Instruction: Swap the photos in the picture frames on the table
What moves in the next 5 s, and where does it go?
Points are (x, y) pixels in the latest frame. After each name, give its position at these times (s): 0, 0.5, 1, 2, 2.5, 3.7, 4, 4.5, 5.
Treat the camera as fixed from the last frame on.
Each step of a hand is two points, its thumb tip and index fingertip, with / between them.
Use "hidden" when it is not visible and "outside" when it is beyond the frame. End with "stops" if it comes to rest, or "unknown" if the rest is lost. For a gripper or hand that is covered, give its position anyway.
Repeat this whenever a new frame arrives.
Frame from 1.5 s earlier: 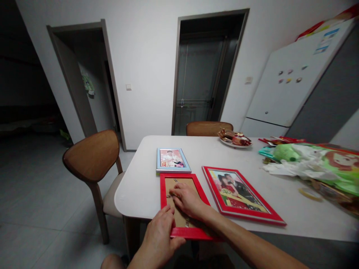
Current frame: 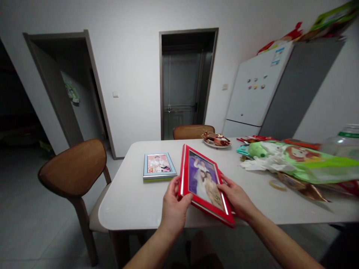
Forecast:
red picture frame: (204, 184) (217, 186) stops
light blue picture frame: (159, 164) (159, 164) (159, 165) (164, 206) (166, 212) (164, 211) stops
brown backing board with stand: hidden hidden hidden (152, 205) (159, 210) (154, 209) (155, 211) (153, 212) (154, 209)
left hand: (194, 194)/(181, 176) (208, 207)/(202, 187) (164, 190)/(159, 183) (173, 240)/(181, 222) (162, 252)/(163, 229) (161, 253)/(160, 224) (162, 255)/(160, 228) (161, 253)/(159, 229) (159, 252)/(160, 228)
right hand: (215, 184)/(215, 174) (231, 182)/(230, 175) (165, 176)/(165, 171) (178, 197)/(171, 193) (183, 209)/(180, 198) (148, 207)/(149, 209) (156, 192)/(156, 193) (160, 203)/(155, 194) (164, 223)/(159, 207)

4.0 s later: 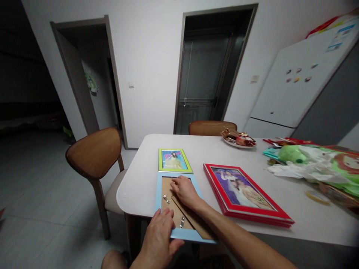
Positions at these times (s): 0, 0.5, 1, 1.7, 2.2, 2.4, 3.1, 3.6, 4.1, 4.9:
brown backing board with stand: (180, 203) (179, 204) (181, 201) (159, 191) (140, 196) (140, 196) (131, 195) stops
pink portrait photo with cream backing paper: hidden hidden hidden (181, 198) (181, 198) (181, 198) (185, 197) (162, 189) (153, 199) (157, 178)
left hand: (179, 244)/(177, 219) (177, 242)/(176, 219) (176, 241)/(177, 219) (150, 194)/(147, 186) (129, 198)/(128, 189) (136, 197)/(134, 185) (197, 233)/(186, 198) (152, 199)/(147, 179) (140, 214)/(138, 202) (156, 207)/(162, 187)
right hand: (172, 184)/(171, 185) (177, 195)/(171, 185) (181, 215)/(176, 199) (184, 191)/(180, 181) (193, 195)/(191, 187) (191, 200)/(187, 194) (201, 189)/(202, 177) (200, 190)/(201, 175) (201, 198)/(198, 187) (169, 184)/(173, 162)

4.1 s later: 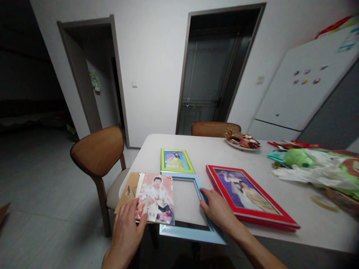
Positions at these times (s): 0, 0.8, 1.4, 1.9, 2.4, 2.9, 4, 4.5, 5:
brown backing board with stand: (130, 193) (130, 193) (130, 193) (130, 193) (130, 193) (139, 192) (188, 202) stops
pink portrait photo with cream backing paper: (156, 198) (161, 177) (198, 202) (192, 200) (184, 201) (182, 200) hidden hidden hidden
left hand: (142, 212)/(140, 201) (158, 206)/(165, 186) (173, 206)/(166, 190) (178, 227)/(180, 208) (176, 221)/(179, 207) (143, 212)/(149, 195) (174, 223)/(178, 209) (182, 241)/(180, 215) (182, 237)/(180, 219)
right hand: (203, 199)/(201, 188) (172, 183)/(176, 162) (203, 188)/(201, 177) (194, 186)/(190, 183) (189, 187)/(193, 181) (179, 201)/(176, 194) (203, 223)/(193, 210) (198, 205)/(191, 199) (195, 198)/(196, 200)

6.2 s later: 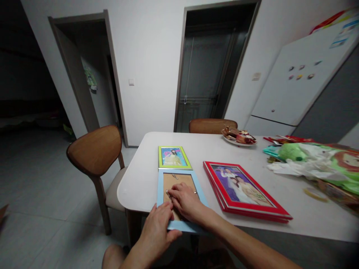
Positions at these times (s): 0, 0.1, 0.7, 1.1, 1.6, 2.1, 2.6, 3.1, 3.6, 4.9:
light blue picture frame: (182, 199) (183, 200) (183, 201) (183, 201) (187, 182) (240, 175) (236, 181) (242, 183) stops
brown backing board with stand: (181, 197) (182, 197) (182, 198) (182, 198) (186, 181) hidden hidden hidden hidden hidden
pink portrait photo with cream backing paper: hidden hidden hidden hidden hidden (239, 173) (235, 180) (241, 181) stops
lime green picture frame: (174, 158) (174, 158) (174, 158) (174, 158) (174, 158) (174, 158) (174, 158) (174, 160) (172, 190) (173, 191)
photo of a girl in a yellow dress: (174, 157) (174, 157) (174, 157) (174, 157) (174, 157) (174, 157) (174, 157) (174, 159) (172, 187) hidden
left hand: (178, 233)/(178, 212) (178, 235)/(178, 214) (179, 236)/(177, 211) (179, 241)/(178, 214) (188, 213)/(189, 207) (228, 192)/(214, 171) (206, 190)/(200, 175) (179, 183)/(175, 171) (183, 221)/(192, 202) (162, 219)/(159, 199)
right hand: (173, 197)/(169, 197) (169, 198)/(169, 201) (173, 176)/(175, 180) (174, 172)/(177, 176) (202, 180)/(193, 178) (251, 171)/(249, 163) (238, 172)/(234, 164) (189, 184)/(186, 173) (197, 184)/(195, 175) (170, 198)/(166, 192)

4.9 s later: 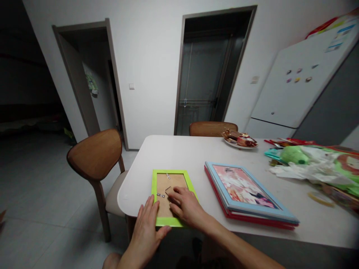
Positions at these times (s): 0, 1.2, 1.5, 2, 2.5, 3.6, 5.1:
lime green picture frame: (174, 197) (176, 197) (176, 199) (176, 199) (176, 194) (176, 194) (182, 198)
brown backing board with stand: (173, 194) (174, 195) (174, 196) (174, 197) (175, 192) (137, 194) (128, 193)
photo of a girl in a yellow dress: hidden hidden hidden hidden hidden (176, 192) (151, 191)
left hand: (163, 226)/(160, 204) (163, 230)/(163, 207) (163, 232)/(163, 207) (165, 233)/(165, 209) (165, 224)/(168, 211) (125, 197)/(125, 190) (134, 202)/(130, 190)
right hand: (171, 204)/(167, 198) (188, 188)/(185, 190) (178, 182)/(175, 182) (170, 179)/(166, 177) (180, 203)/(177, 190) (193, 194)/(192, 181) (200, 195)/(198, 181)

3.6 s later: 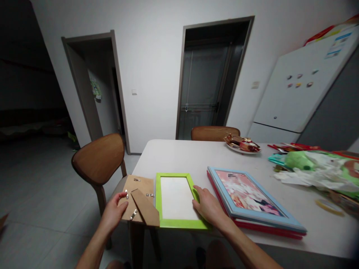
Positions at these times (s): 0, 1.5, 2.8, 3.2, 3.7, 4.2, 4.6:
lime green picture frame: (179, 199) (185, 203) (188, 201) stops
photo of a girl in a yellow dress: (178, 197) (154, 196) (156, 193) (168, 191) (189, 199) (187, 197) (183, 199)
left hand: (128, 201)/(128, 195) (138, 207)/(133, 194) (155, 215)/(163, 195) (160, 195)/(160, 186) (177, 224)/(178, 204) (180, 228)/(183, 212) (150, 228)/(153, 205)
right hand: (196, 200)/(195, 186) (203, 200)/(201, 186) (169, 191)/(169, 176) (180, 194)/(178, 185) (201, 193)/(193, 181) (197, 189)/(193, 181) (188, 193)/(188, 183)

